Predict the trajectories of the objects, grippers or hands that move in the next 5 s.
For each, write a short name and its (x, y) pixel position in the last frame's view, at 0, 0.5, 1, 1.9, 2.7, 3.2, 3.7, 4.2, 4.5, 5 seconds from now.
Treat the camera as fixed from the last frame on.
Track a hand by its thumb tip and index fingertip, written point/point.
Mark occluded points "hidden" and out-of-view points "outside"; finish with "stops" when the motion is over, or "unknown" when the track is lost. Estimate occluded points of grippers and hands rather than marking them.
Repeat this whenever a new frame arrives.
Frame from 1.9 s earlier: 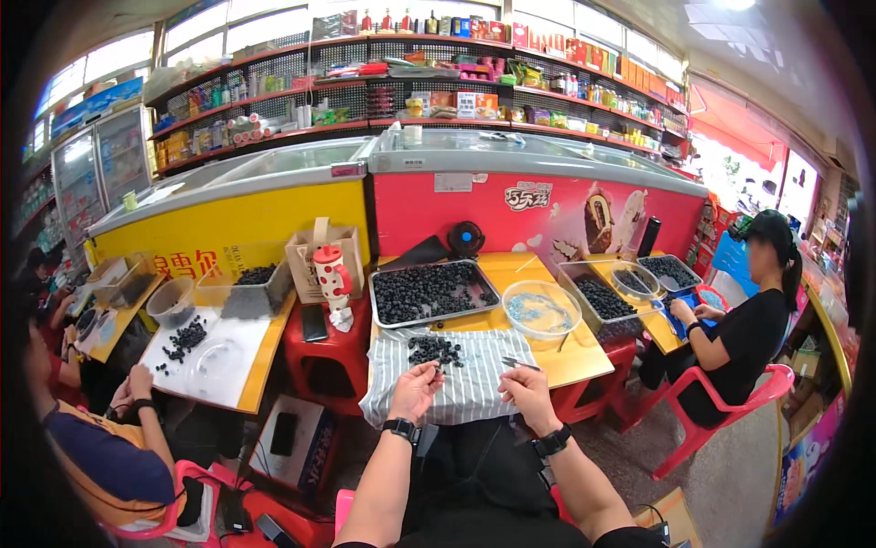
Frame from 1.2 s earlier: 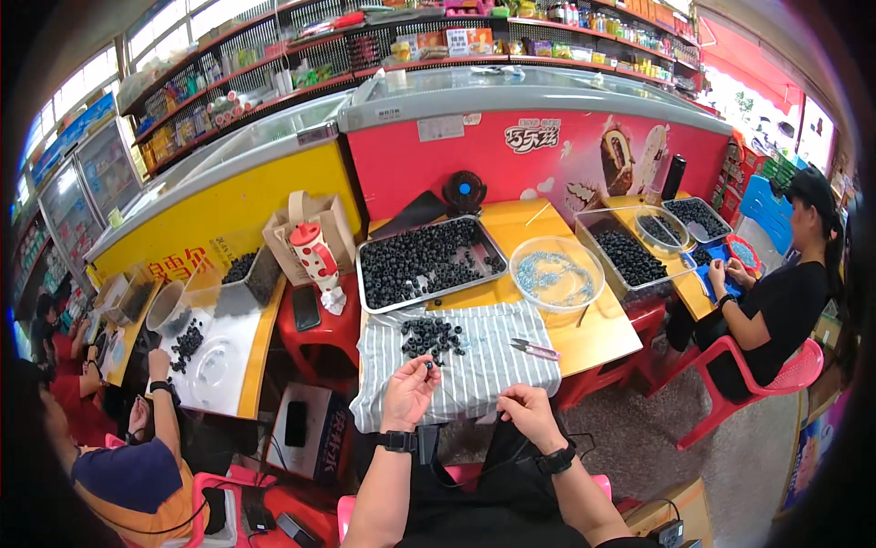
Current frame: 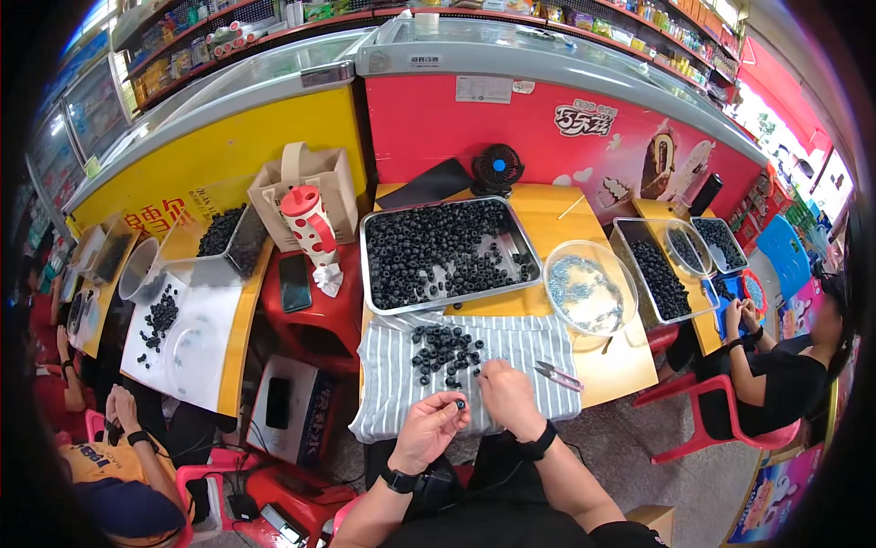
small black plastic cap: (460, 404) (485, 411) (488, 413) (493, 417) (482, 445) (485, 440) hidden hidden hidden hidden
left hand: (451, 404)/(460, 397) (475, 413)/(484, 402) (480, 417)/(489, 405) (484, 419)/(493, 408) (476, 443)/(489, 412) (484, 437)/(495, 410) (447, 397)/(459, 393) (453, 406)/(458, 402) (452, 406)/(457, 401) (464, 414)/(471, 402)
right hand: (486, 378)/(489, 376) (495, 415)/(496, 410) (499, 422)/(498, 418) (495, 424)/(501, 419) (483, 458)/(477, 440) (488, 450)/(487, 440) (668, 307)/(675, 292) (469, 374)/(467, 368) (467, 371)/(464, 362) (471, 409)/(466, 412)

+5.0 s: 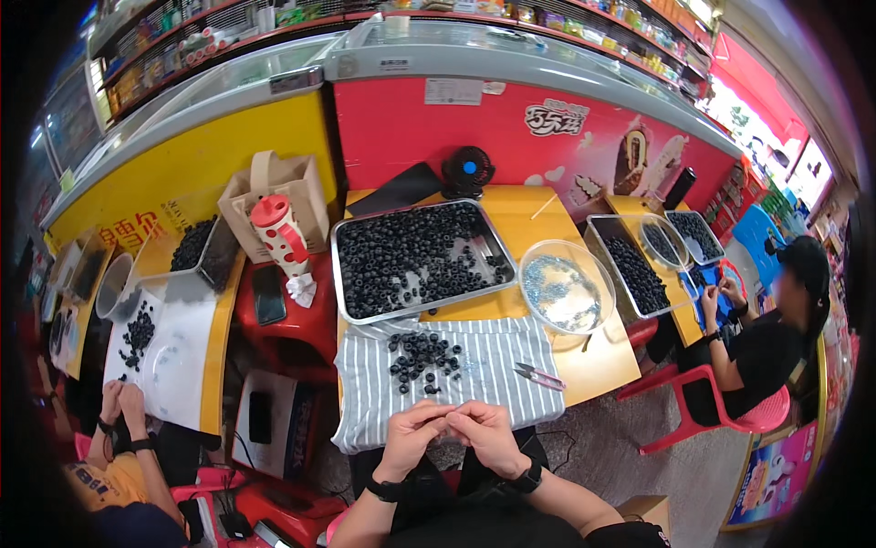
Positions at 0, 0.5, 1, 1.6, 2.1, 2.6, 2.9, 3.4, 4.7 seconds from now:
small black plastic cap: (440, 391) (444, 407) (445, 406) (447, 405) (447, 403) (453, 405) (454, 407) (452, 406) (438, 414)
left hand: (445, 421)/(451, 408) (440, 409)/(446, 402) (438, 409)/(444, 398) (440, 407)/(449, 397) (439, 406)/(448, 396) (443, 408)/(452, 397) (444, 409)/(452, 399) (446, 409)/(452, 399) (430, 414)/(434, 386)
right hand: (452, 415)/(447, 419) (488, 388)/(493, 384) (459, 416)/(461, 413) (469, 394)/(471, 389) (466, 398)/(468, 392) (463, 408)/(460, 408) (464, 409)/(462, 410) (457, 413)/(461, 414) (439, 427)/(432, 411)

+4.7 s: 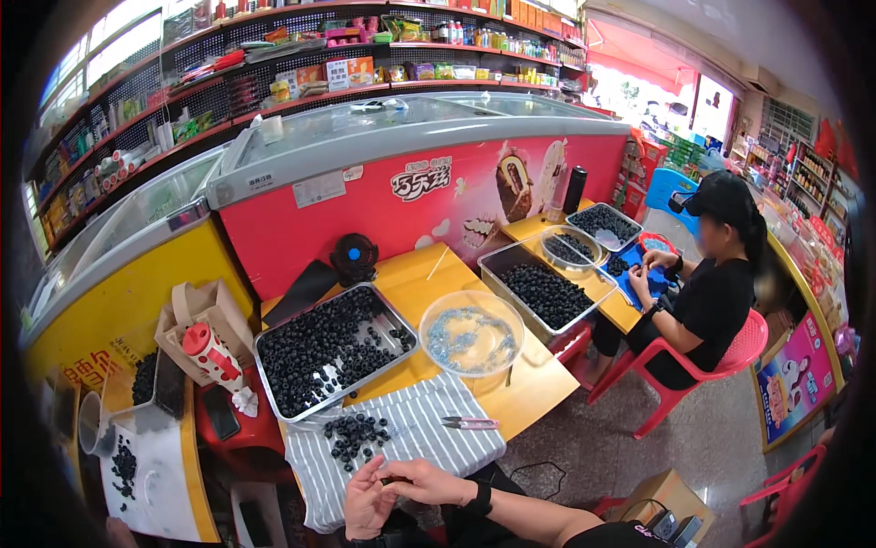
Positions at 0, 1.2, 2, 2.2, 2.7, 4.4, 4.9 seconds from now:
small black plastic cap: hidden (373, 423) (399, 458) (408, 468) (412, 468) (398, 466) (401, 466)
left hand: (383, 481)/(379, 457) (407, 476)/(413, 472) (399, 482)/(406, 472) (395, 475)/(401, 466) (411, 471)/(406, 461) (396, 471)/(398, 459) (396, 470)/(398, 459)
right hand: (389, 491)/(379, 478) (382, 436)/(381, 432) (408, 482)/(410, 478) (422, 443)/(422, 439) (428, 444)/(430, 443) (439, 442)/(439, 438) (410, 462)/(415, 462)

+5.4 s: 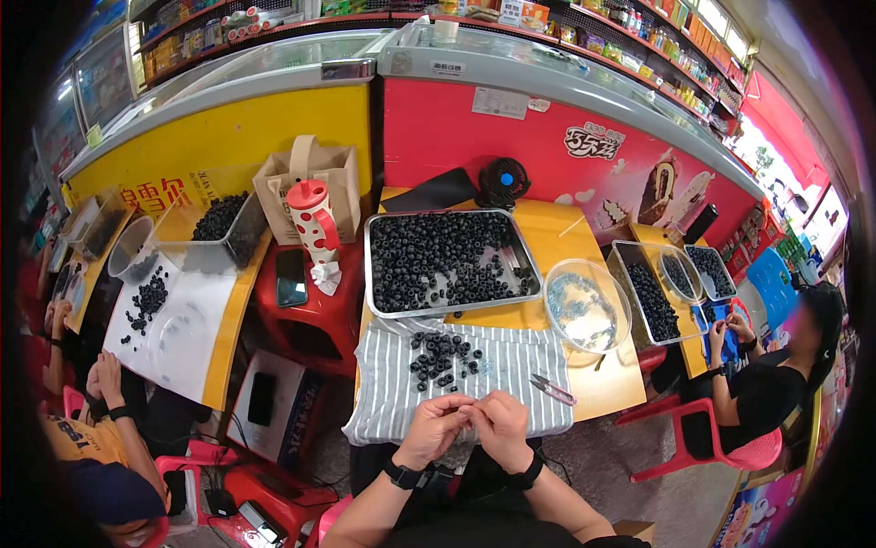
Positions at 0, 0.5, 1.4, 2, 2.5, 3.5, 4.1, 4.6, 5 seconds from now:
right hand: (467, 408)/(477, 410) (479, 383)/(479, 375) (505, 397)/(506, 396) (484, 416)/(491, 412) (470, 424)/(480, 418) (463, 430)/(460, 418) (668, 324)/(676, 314) (600, 357)/(601, 353) (655, 313)/(656, 309)

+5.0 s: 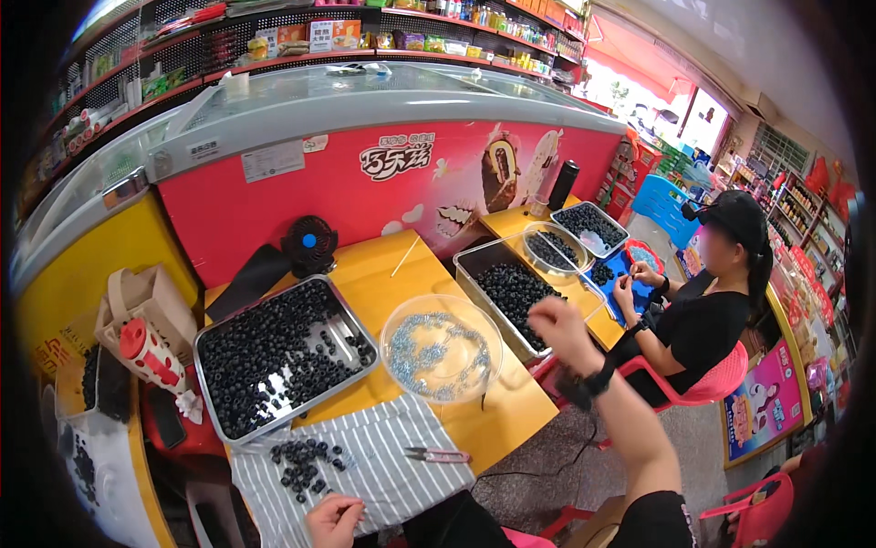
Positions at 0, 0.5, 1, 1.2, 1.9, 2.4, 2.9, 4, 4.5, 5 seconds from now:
left hand: (356, 506)/(359, 504) (342, 510)/(345, 506) (341, 510)/(345, 506) (340, 509)/(345, 504) (369, 481)/(387, 483) (363, 491)/(371, 497) (345, 486)/(359, 493) (344, 487)/(360, 489) (346, 484)/(361, 490) (363, 493)/(370, 486)
right hand: (531, 322)/(532, 316) (516, 285)/(516, 277) (514, 285)/(518, 280) (523, 276)/(526, 272) (426, 498)/(421, 491) (579, 300)/(577, 300) (574, 309)/(573, 306) (565, 322)/(571, 315) (562, 311)/(563, 309) (560, 312)/(563, 314)

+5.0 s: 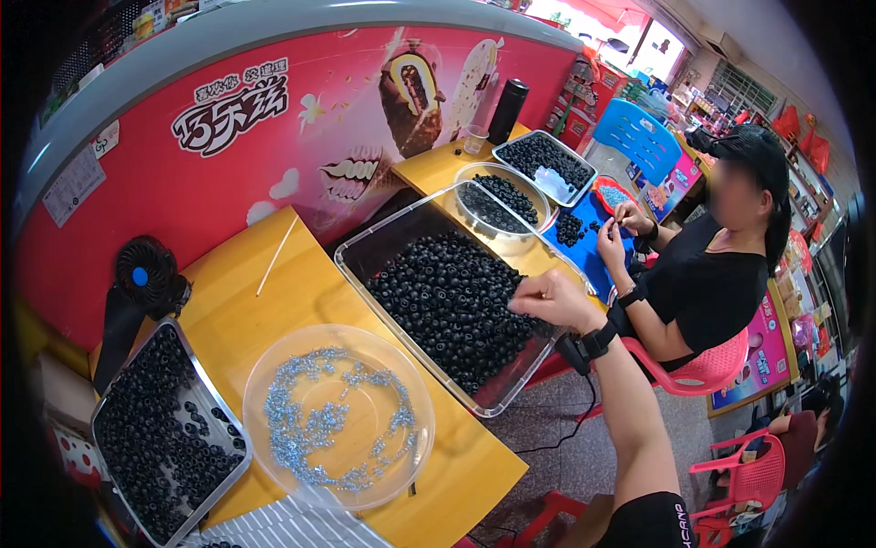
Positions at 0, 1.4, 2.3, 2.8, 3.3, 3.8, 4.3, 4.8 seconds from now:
right hand: (516, 307)/(520, 308) (550, 268)/(550, 271) (544, 288)/(543, 284) outside/(362, 546) outside outside outside outside

